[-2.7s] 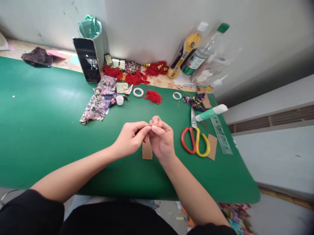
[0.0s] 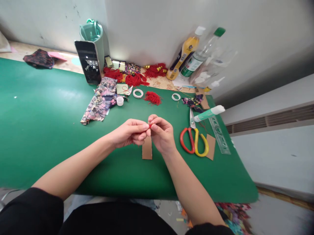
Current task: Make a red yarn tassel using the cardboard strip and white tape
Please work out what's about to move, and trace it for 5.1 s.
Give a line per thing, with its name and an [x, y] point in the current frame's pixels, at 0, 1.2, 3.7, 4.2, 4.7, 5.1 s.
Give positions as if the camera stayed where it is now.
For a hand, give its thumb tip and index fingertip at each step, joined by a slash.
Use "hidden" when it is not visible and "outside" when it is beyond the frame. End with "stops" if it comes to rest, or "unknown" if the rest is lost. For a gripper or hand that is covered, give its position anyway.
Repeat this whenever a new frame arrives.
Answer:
red yarn tassel: [150, 127] [149, 124] [149, 123] [147, 123] [147, 122] [146, 120]
left hand: [153, 126]/[150, 135] [152, 126]/[147, 137] [149, 125]/[150, 132] [148, 124]/[149, 131] [149, 123]/[149, 131] [147, 121]/[148, 129]

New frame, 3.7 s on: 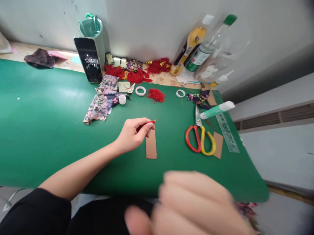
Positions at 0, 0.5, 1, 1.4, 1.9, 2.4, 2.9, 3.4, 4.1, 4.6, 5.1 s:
red yarn tassel: [152, 122] [150, 123] [150, 121] [149, 119] [148, 119] [150, 121] [151, 123] [151, 123] [154, 126] [158, 135] [161, 143]
left hand: [152, 124]/[153, 132] [151, 123]/[152, 131] [152, 123]/[152, 130] [150, 121]/[151, 129] [150, 121]/[148, 131] [155, 122]/[150, 133] [153, 126]/[150, 135] [150, 125]/[151, 134] [157, 127]/[155, 137] [161, 135]/[157, 147] [162, 143]/[161, 155]

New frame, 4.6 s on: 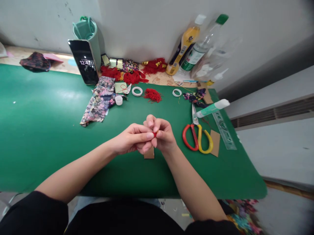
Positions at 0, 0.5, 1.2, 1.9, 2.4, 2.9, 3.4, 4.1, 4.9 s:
red yarn tassel: [155, 134] [157, 142] [158, 145] [152, 128] [150, 122] [149, 121] [147, 119] [142, 119] [143, 112]
left hand: [157, 134]/[154, 146] [158, 142]/[157, 154] [158, 143]/[157, 157] [157, 127]/[155, 138] [155, 122]/[153, 133] [155, 121]/[152, 133] [152, 118]/[152, 128] [146, 121]/[148, 127] [137, 118]/[138, 104]
right hand: [157, 134]/[156, 133] [158, 146]/[158, 140] [158, 149]/[164, 146] [152, 126]/[161, 133] [150, 123]/[151, 121] [149, 122]/[152, 122] [156, 115]/[150, 117] [147, 119]/[146, 116] [149, 114]/[146, 116]

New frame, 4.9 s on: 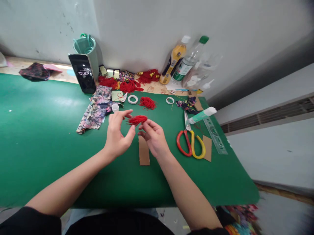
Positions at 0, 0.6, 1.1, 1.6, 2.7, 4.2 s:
red yarn tassel: [138, 120] [146, 119] [139, 125] stops
left hand: [133, 125]/[133, 112] [127, 121]/[128, 111] [126, 120]/[127, 112] [137, 122]/[134, 116] [136, 123]/[140, 122] [134, 123]/[135, 118]
right hand: [143, 122]/[141, 123] [142, 123]/[141, 122] [137, 127]/[137, 129] [138, 128]/[139, 130] stops

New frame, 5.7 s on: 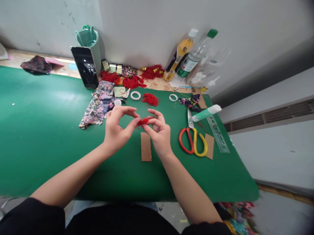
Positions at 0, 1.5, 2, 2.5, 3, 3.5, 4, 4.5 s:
red yarn tassel: [143, 122] [143, 131] [139, 129] [140, 130] [140, 128] [141, 125] [143, 125] [141, 123]
left hand: [138, 118]/[135, 111] [142, 124]/[139, 117] [141, 122]/[132, 113] [140, 121]/[131, 111] [142, 121]/[131, 112] [139, 118]/[131, 109] [141, 120]/[140, 112] [146, 125]/[149, 119]
right hand: [142, 124]/[143, 126] [143, 124]/[143, 112] [139, 125]/[134, 129] [139, 125]/[138, 134] [139, 125]/[135, 129] [142, 122]/[139, 124] [142, 121]/[140, 123] [142, 124]/[140, 127]

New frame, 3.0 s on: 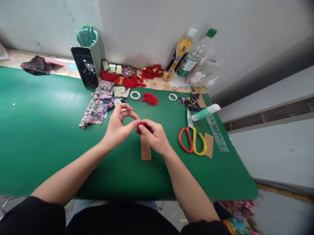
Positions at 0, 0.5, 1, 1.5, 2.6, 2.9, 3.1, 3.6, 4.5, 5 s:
left hand: [141, 121]/[130, 111] [138, 118]/[131, 109] [141, 120]/[139, 112] [146, 125]/[148, 119] [140, 124]/[142, 112] [144, 128]/[143, 118] [146, 128]/[145, 117] [149, 125]/[143, 123] [144, 120]/[142, 120] [141, 121]/[141, 121]
right hand: [138, 125]/[135, 128] [141, 122]/[139, 123] [142, 121]/[139, 123] [141, 124]/[140, 126] [144, 121]/[143, 124] [146, 119]/[146, 122] [145, 121]/[144, 123] [147, 119]/[147, 122] stops

